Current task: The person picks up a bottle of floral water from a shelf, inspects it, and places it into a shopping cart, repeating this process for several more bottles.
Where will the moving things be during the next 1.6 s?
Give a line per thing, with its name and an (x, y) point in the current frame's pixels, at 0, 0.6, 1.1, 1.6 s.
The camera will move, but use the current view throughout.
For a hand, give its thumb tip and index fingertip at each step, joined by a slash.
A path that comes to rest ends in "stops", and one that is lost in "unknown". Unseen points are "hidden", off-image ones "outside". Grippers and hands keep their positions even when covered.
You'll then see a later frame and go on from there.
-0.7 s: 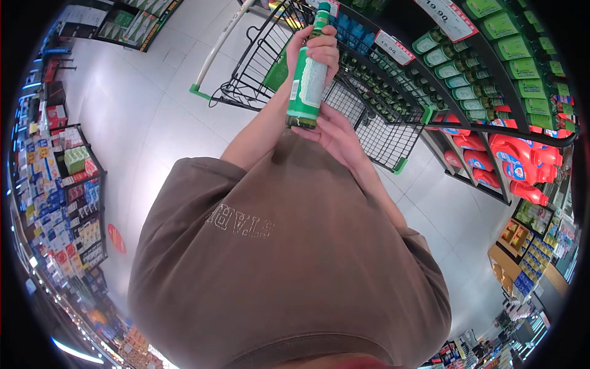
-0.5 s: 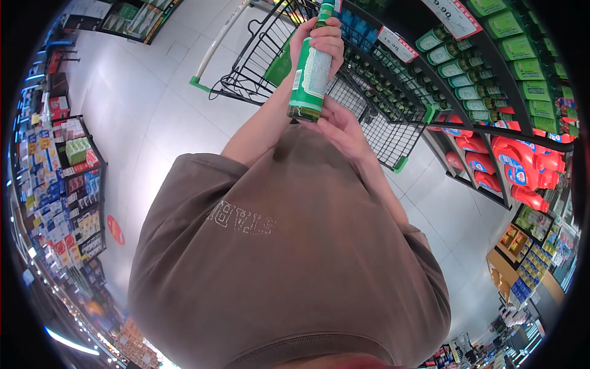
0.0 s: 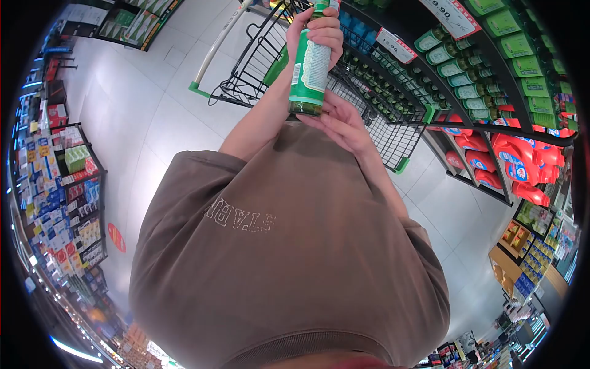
green floral water bottle: (313, 57) (303, 48) (308, 48) (328, 66)
left hand: (313, 10)/(325, 14) (301, 1)/(313, 2) outside (322, 34)/(325, 37)
right hand: (325, 117)/(308, 85) (310, 108)/(302, 73) (315, 103)/(305, 72) (333, 102)/(329, 94)

